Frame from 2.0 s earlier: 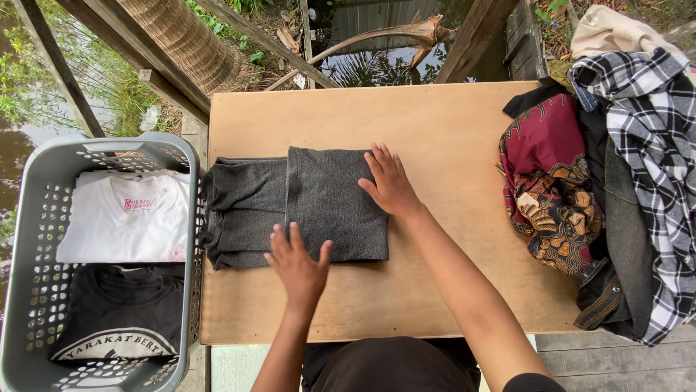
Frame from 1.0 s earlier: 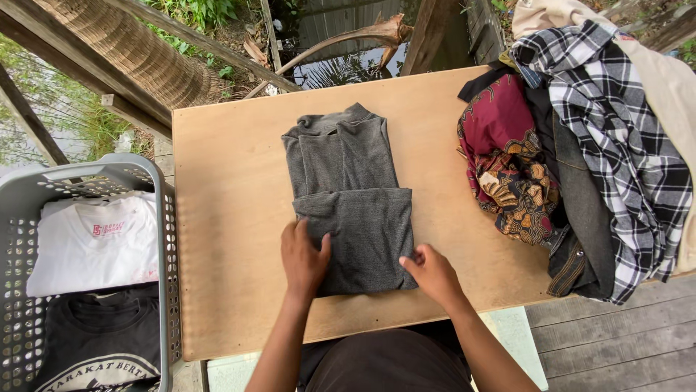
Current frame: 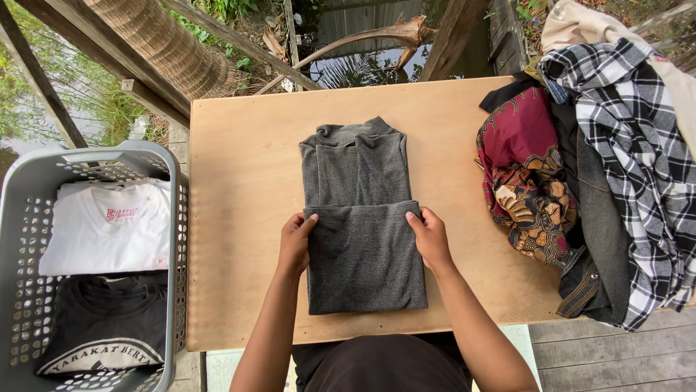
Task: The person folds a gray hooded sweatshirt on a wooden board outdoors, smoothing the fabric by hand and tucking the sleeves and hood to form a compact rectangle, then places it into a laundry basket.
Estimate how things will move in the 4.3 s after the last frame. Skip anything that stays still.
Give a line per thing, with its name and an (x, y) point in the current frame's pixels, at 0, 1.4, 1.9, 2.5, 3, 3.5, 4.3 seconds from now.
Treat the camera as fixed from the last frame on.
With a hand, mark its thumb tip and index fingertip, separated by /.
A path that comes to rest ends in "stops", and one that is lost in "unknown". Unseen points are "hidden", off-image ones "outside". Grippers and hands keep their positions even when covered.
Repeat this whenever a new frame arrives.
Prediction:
left hand: (314, 214)/(316, 214) (317, 261)/(303, 262) (312, 278)/(300, 276) (351, 270)/(341, 250) (343, 282)/(320, 251) (358, 250)/(346, 219) (353, 190)/(350, 162)
right hand: (409, 213)/(404, 212) (409, 245)/(422, 234) (418, 253)/(426, 240) (381, 265)/(389, 237) (385, 271)/(401, 233) (360, 249)/(365, 213) (351, 194)/(355, 161)

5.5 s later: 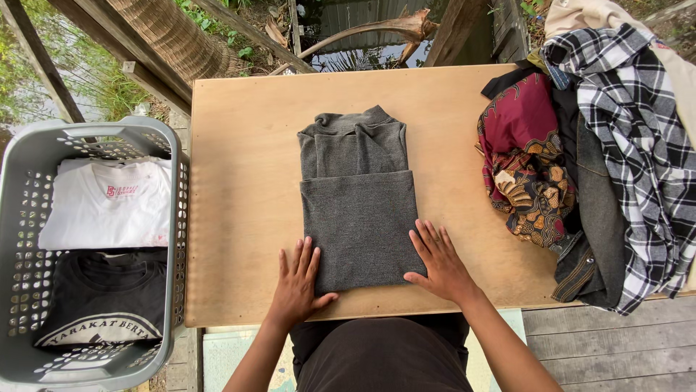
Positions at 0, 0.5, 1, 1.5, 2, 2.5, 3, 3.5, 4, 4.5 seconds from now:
left hand: (339, 293)/(316, 246) (306, 239)/(324, 222) (307, 242)/(323, 229) (308, 220)/(311, 234) (313, 204)/(312, 223) (306, 189)/(303, 201) (366, 203)/(361, 178) (368, 205)/(353, 175) (324, 257)/(316, 231) (305, 229)/(299, 220)
right hand: (404, 275)/(411, 230) (421, 230)/(401, 219) (424, 230)/(406, 223) (427, 218)/(419, 222) (417, 204)/(420, 208) (418, 191)/(423, 201) (372, 202)/(376, 173) (372, 201)/(380, 171) (388, 213)/(398, 182) (387, 211)/(397, 181)

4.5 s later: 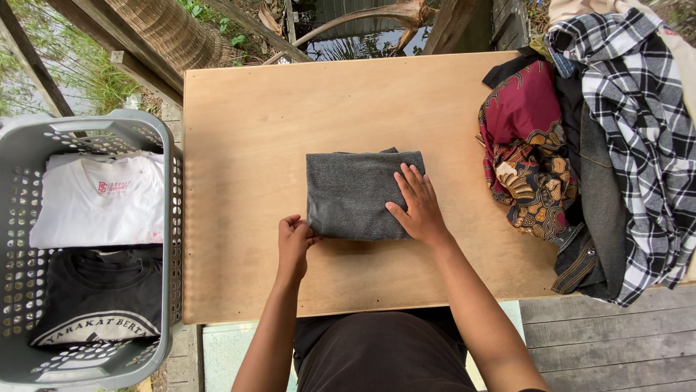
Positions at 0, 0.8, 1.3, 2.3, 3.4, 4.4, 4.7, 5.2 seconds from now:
gray zip-up sweatshirt: (364, 196) (381, 198) (354, 205) (383, 217) (383, 216) (393, 228) (375, 238) (374, 241)
left hand: (304, 223)/(298, 214) (341, 231)/(355, 204) (312, 211)/(310, 199) (333, 195)/(334, 193) (366, 214)/(344, 186) (346, 251)/(332, 235) (337, 193)/(326, 174) (349, 254)/(328, 255)
right hand: (387, 204)/(397, 173) (352, 221)/(369, 196) (394, 223)/(378, 184) (439, 197)/(439, 193) (383, 229)/(397, 197) (399, 247)/(418, 217) (385, 284)/(401, 256) (398, 237)/(416, 230)

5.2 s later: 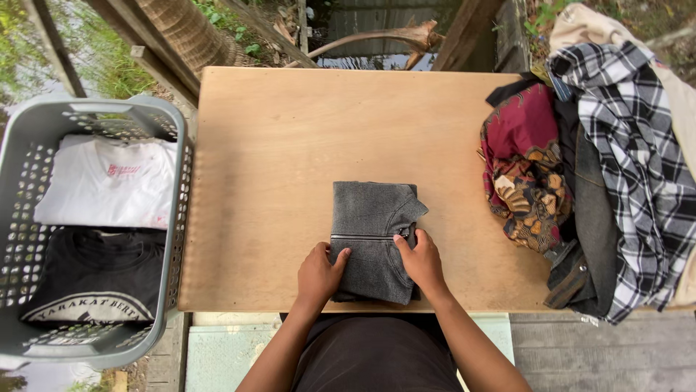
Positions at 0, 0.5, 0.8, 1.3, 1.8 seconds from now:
gray zip-up sweatshirt: (374, 240) (337, 254) (306, 262) (189, 250) (112, 284)
left hand: (348, 249)/(328, 250) (315, 270)/(301, 271) (285, 275)/(274, 272) (178, 289)/(171, 274) (137, 302)/(90, 322)
right hand: (397, 237)/(415, 233) (357, 244)/(371, 227) (325, 244)/(335, 221) (199, 221)/(194, 187) (111, 258)/(107, 233)

